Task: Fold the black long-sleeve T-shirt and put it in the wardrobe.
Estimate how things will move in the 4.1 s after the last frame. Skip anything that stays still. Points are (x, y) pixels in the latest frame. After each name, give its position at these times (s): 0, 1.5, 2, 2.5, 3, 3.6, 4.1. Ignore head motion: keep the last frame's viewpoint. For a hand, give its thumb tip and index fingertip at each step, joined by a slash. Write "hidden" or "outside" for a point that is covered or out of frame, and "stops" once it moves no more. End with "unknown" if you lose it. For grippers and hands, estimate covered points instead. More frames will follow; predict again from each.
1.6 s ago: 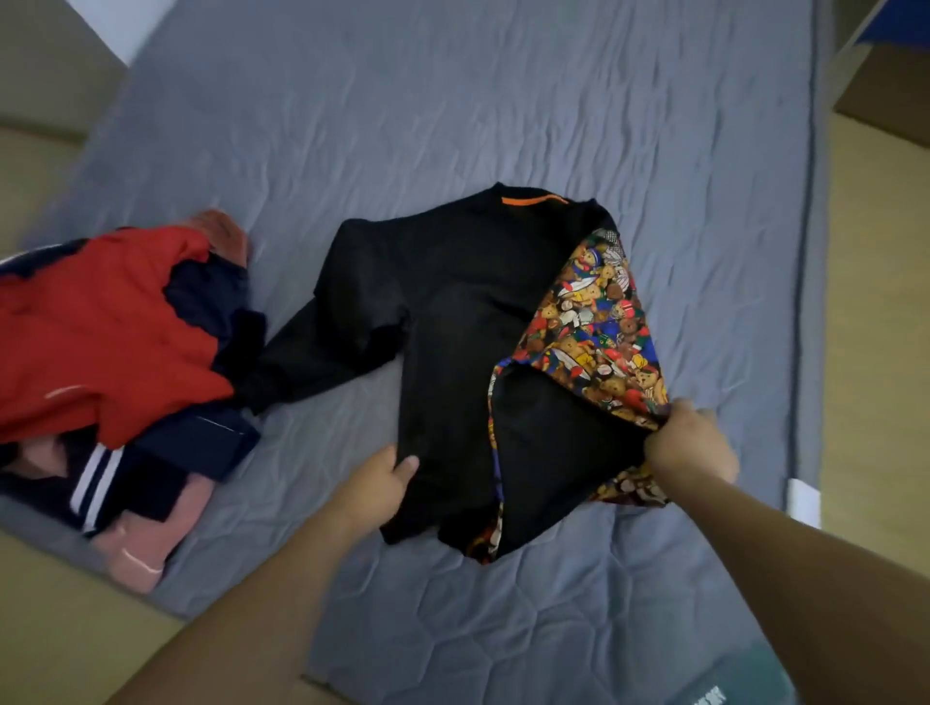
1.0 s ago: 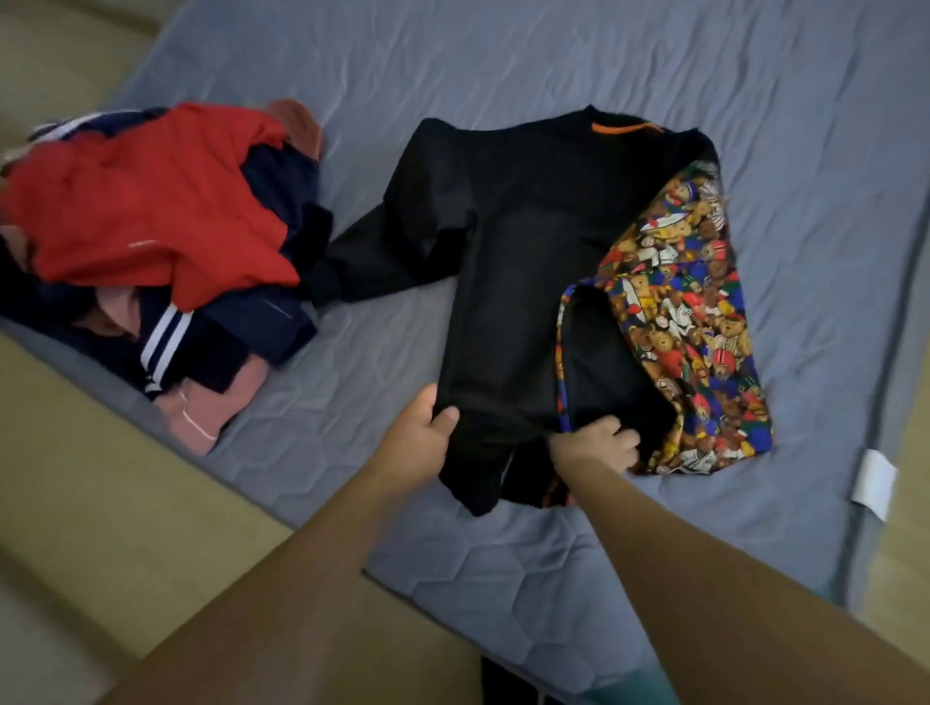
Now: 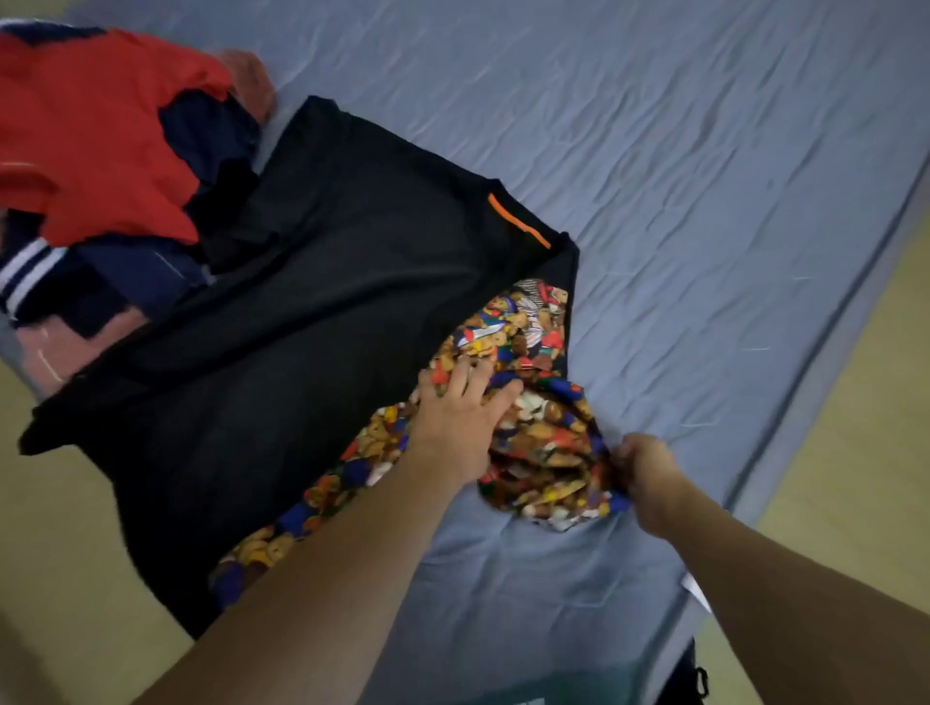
black long-sleeve T-shirt with bear print: (341, 349) (412, 352) (350, 352) (390, 312) (410, 369) (365, 375) (354, 361)
left hand: (482, 448)/(510, 380) (471, 411)/(449, 430) (443, 305)/(452, 303) (459, 283)/(454, 298) (424, 280)/(390, 275) (240, 219)/(262, 258) (248, 169)/(260, 177)
right hand: (609, 461)/(601, 461) (675, 399)/(666, 382) (600, 414)/(624, 387) (610, 400)/(635, 383) (512, 339)/(512, 289) (377, 284)/(389, 246) (386, 285)/(390, 246)

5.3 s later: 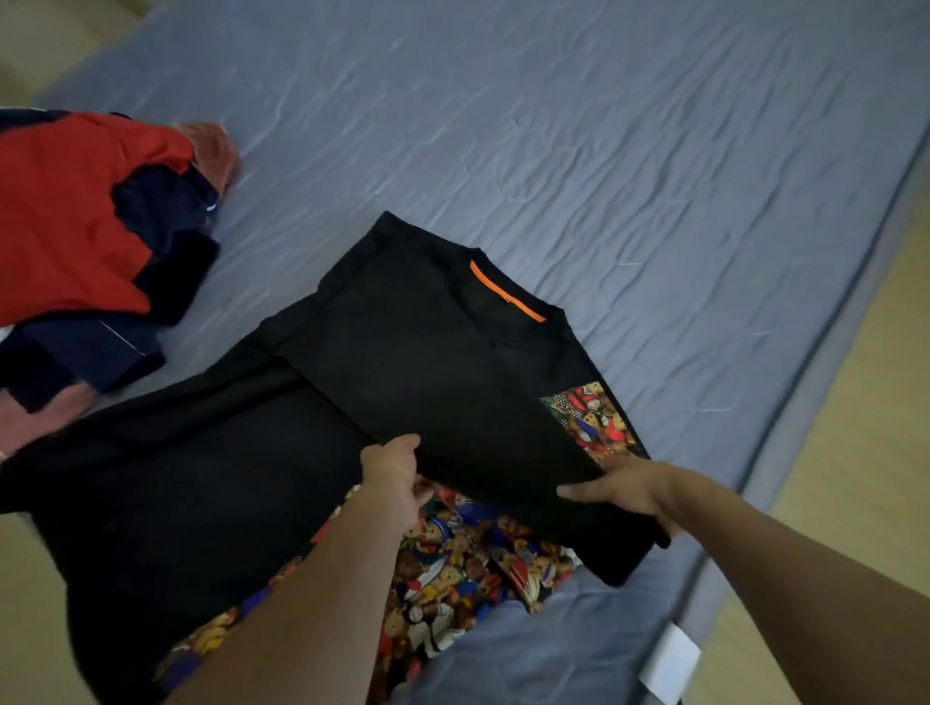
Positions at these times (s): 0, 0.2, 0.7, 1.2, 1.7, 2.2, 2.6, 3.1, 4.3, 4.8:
black long-sleeve T-shirt with bear print: (334, 443) (344, 451) (362, 445) (324, 445) (318, 425) (389, 441) (389, 422) (370, 437) (438, 419) (404, 436)
left hand: (422, 444)/(402, 443) (438, 457)/(416, 466) (346, 329)/(345, 345) (290, 288)/(299, 299) (443, 387)/(436, 345) (471, 362)/(488, 324) (441, 304)/(442, 267) (503, 414)/(498, 372) (293, 385)/(251, 378) (197, 489)/(155, 517)
right hand: (553, 500)/(572, 487) (591, 560)/(599, 505) (515, 501)/(525, 498) (459, 451)/(482, 450) (488, 458)/(511, 409) (507, 398)/(553, 364) (557, 398)/(611, 402) (580, 481)/(582, 490) (511, 566)/(518, 627) (385, 608)/(402, 623)

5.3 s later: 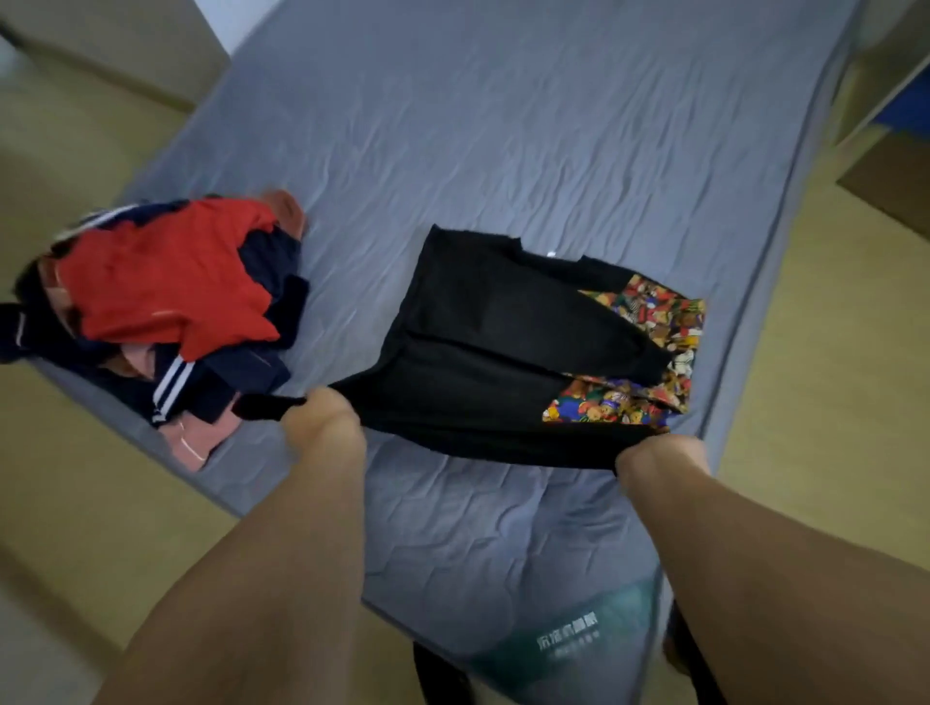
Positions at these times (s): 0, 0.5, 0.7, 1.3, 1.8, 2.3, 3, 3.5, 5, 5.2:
black long-sleeve T-shirt with bear print: (520, 358) (558, 324) (546, 338) (559, 351) (550, 349) (559, 348) (556, 344) (553, 348) (516, 364) (516, 358)

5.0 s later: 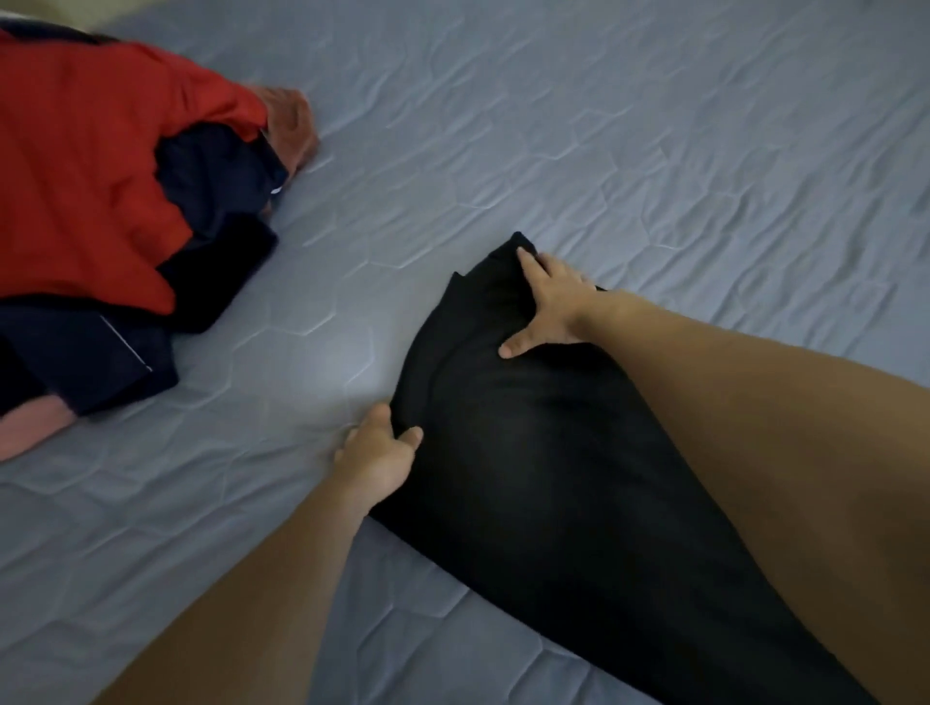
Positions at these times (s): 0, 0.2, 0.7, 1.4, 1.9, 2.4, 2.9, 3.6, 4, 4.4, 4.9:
black long-sleeve T-shirt with bear print: (581, 509) (585, 497) (643, 505) hidden (605, 685) outside (520, 598) (542, 605) (544, 606) (525, 605) (529, 608)
left hand: (412, 424)/(397, 420) (413, 424)/(397, 419) (420, 453)/(401, 432) unknown
right hand: (501, 356)/(522, 245) (486, 356)/(410, 276) (546, 300)/(525, 297) unknown

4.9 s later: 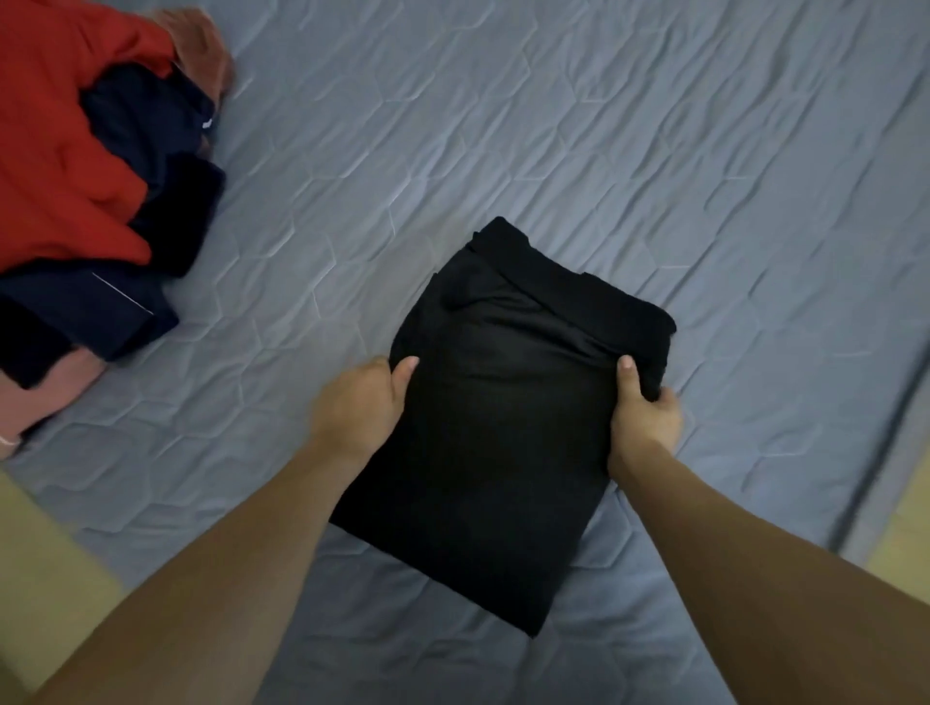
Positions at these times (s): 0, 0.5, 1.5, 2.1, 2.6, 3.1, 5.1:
black long-sleeve T-shirt with bear print: (501, 429) (481, 439) hidden hidden hidden hidden hidden
left hand: (415, 357)/(384, 399) (404, 448)/(395, 410) unknown
right hand: (627, 355)/(624, 380) (568, 427)/(580, 434) unknown

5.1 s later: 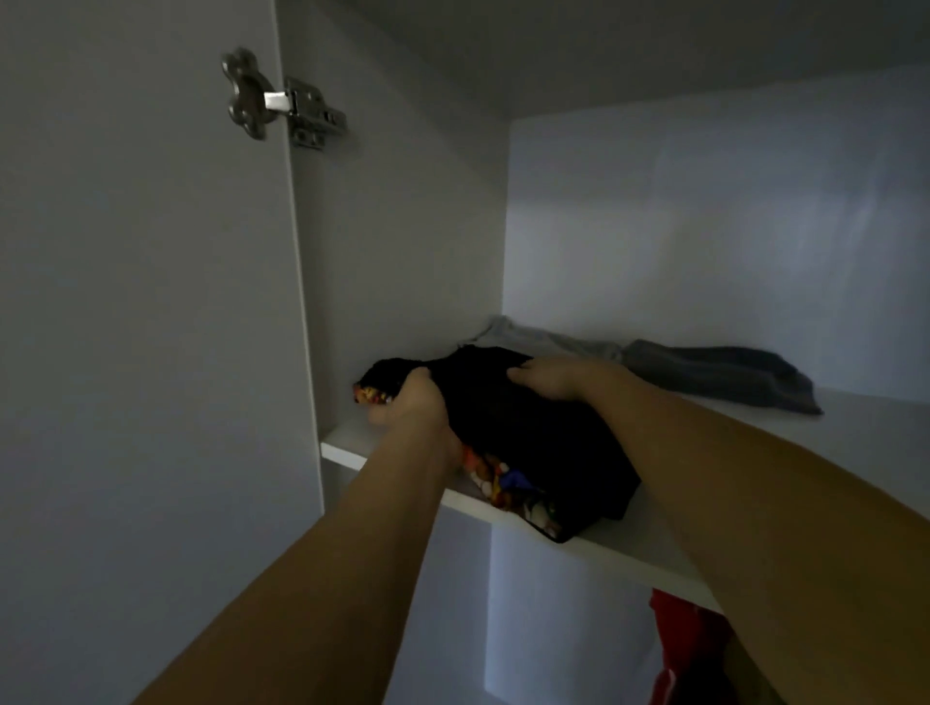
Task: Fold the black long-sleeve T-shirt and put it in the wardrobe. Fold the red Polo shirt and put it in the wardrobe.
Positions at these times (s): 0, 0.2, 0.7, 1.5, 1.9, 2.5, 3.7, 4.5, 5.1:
black long-sleeve T-shirt with bear print: (516, 436) (519, 433) (513, 417) (504, 408) (493, 406) (407, 420) hidden hidden hidden
left hand: (435, 375)/(423, 396) (426, 363)/(430, 365) (377, 382)/(325, 383) (466, 423)/(457, 390) (455, 446)/(447, 393) (573, 534)/(591, 471) unknown
right hand: (503, 369)/(520, 374) (488, 387)/(522, 384) (564, 494)/(535, 408) (517, 456)/(507, 408) (504, 463)/(512, 412) outside/(861, 629) unknown

